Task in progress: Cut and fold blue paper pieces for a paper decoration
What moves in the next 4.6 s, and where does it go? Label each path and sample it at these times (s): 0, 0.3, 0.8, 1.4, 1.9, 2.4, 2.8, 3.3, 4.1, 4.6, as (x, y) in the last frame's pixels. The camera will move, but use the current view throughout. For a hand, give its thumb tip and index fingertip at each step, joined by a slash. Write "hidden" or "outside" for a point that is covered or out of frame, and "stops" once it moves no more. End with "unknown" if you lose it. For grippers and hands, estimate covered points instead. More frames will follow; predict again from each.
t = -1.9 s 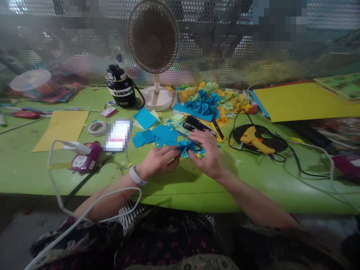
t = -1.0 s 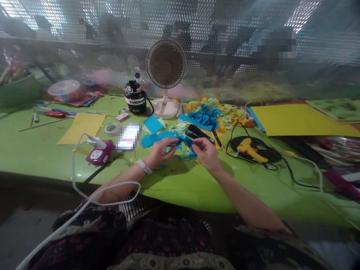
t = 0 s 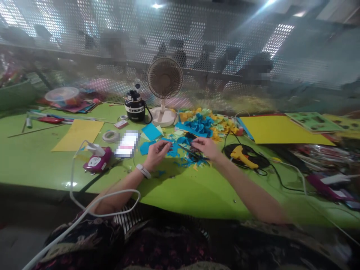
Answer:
small folded blue paper piece: (191, 138) (206, 114) hidden hidden hidden hidden hidden hidden hidden hidden
blue paper square cut into a petal: (172, 149) (172, 149) (167, 146) (167, 147) (168, 144) (169, 149) (176, 149) (177, 152) stops
left hand: (171, 144)/(171, 146) (171, 143)/(171, 145) (156, 128)/(157, 132) (160, 131)/(160, 136) (165, 134)/(164, 140) (170, 142)/(172, 142) (174, 142)/(180, 147) (180, 156)/(182, 154) (181, 155)/(181, 155) (182, 157)/(181, 157)
right hand: (189, 142)/(191, 144) (203, 113)/(206, 119) (171, 148)/(170, 144) (169, 144)/(170, 147) (171, 140)/(181, 146) (175, 156)/(170, 153) (182, 153)/(183, 155) (182, 154)/(185, 155) (184, 152)/(188, 154) (183, 153)/(188, 158)

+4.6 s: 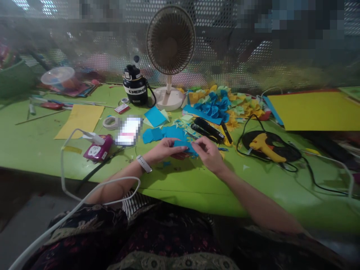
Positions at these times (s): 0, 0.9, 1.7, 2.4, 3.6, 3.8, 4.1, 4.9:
left hand: (188, 149)/(187, 148) (188, 151)/(186, 151) (187, 151)/(177, 151) (182, 145)/(176, 146) (189, 151)/(179, 152) (187, 150)/(182, 153) (188, 152)/(184, 155) (189, 153)/(184, 156)
right hand: (190, 144)/(196, 149) (185, 151)/(190, 154) (188, 153)/(189, 151) (197, 149)/(198, 150) (188, 152)/(185, 152) (190, 148)/(190, 149) stops

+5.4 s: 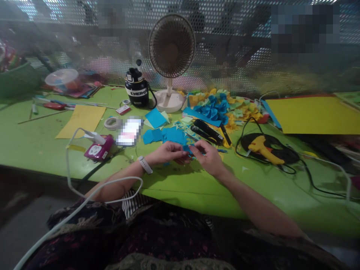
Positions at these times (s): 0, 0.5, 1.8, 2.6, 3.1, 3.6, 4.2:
blue paper square cut into a petal: (188, 149) (188, 149) (187, 146) (188, 145) (182, 138) stops
blue pen: (222, 151) (222, 151) (222, 151) (222, 151) (216, 151) (212, 152) (229, 162)
left hand: (190, 154)/(183, 158) (191, 155)/(184, 160) (189, 152)/(182, 157) (188, 146)/(183, 145) (180, 134)/(175, 137) (183, 139)/(179, 141) (185, 141)/(179, 143)
right hand: (189, 147)/(193, 152) (188, 148)/(194, 155) (186, 150)/(194, 156) (187, 149)/(194, 155) (203, 145)/(204, 143) (204, 147)/(206, 147) (220, 149)/(217, 149)

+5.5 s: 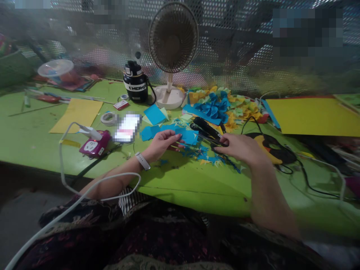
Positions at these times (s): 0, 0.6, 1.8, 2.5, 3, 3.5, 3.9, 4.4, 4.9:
black-handled scissors: (213, 145) (208, 137) (188, 146) (190, 143) (189, 142) (189, 144) (189, 144) stops
right hand: (214, 148)/(220, 145) (203, 145)/(211, 145) (187, 155)/(197, 156) (188, 151)/(195, 154) stops

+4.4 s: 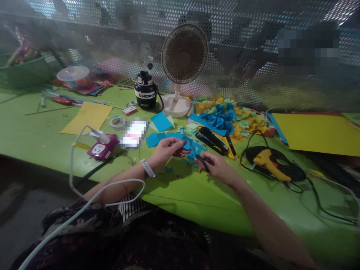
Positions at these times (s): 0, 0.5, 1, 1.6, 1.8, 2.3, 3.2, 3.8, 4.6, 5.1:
blue paper square cut into a petal: (187, 144) (186, 144) (186, 146) (187, 148) (187, 148) (188, 147) (188, 149) (187, 148) (188, 152) (189, 155)
black-handled scissors: (199, 157) (198, 158) (197, 157) (197, 157) (198, 157) (199, 157) (201, 159) (203, 158) (217, 155) (198, 154)
left hand: (188, 141)/(183, 145) (187, 140)/(183, 144) (186, 140)/(185, 143) (188, 143)/(186, 146) (188, 143)/(186, 146) (187, 142)/(185, 146) (188, 144)/(185, 148) (187, 143)/(183, 147) (188, 149)/(188, 142) (191, 150)/(188, 141)
right hand: (192, 161)/(200, 165) (193, 161)/(200, 165) (194, 162)/(201, 166) (194, 161)/(201, 167) (194, 159)/(201, 167) (195, 159)/(202, 167) (194, 162)/(201, 167) (195, 161)/(204, 166) (216, 157)/(221, 158) (190, 161)/(191, 161)

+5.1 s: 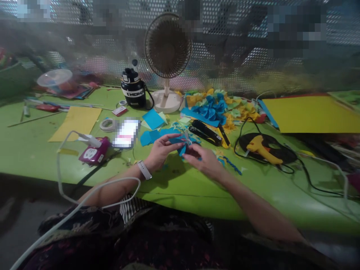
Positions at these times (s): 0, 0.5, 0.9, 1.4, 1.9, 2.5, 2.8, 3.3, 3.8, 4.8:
blue paper square cut into a petal: (182, 149) (182, 154) (184, 177) stops
blue paper square: hidden (167, 141) (154, 135) (149, 131) (151, 130) (139, 125) (168, 136) (184, 149) stops
left hand: (183, 144)/(180, 136) (171, 133)/(171, 129) (148, 138)/(146, 129) (142, 128)/(144, 122) (145, 123)/(141, 125) (136, 111)/(132, 118) (166, 119)/(163, 131) (181, 139)/(181, 148) (188, 152)/(189, 145) (188, 151)/(189, 142)
right hand: (184, 154)/(185, 155) (184, 157)/(192, 161) (188, 157)/(194, 160) (189, 158)/(191, 158) (189, 157)/(191, 158) (189, 156)/(191, 157) (189, 151)/(185, 142) (186, 155)/(183, 154) (192, 148)/(192, 150) (197, 144)/(200, 146)

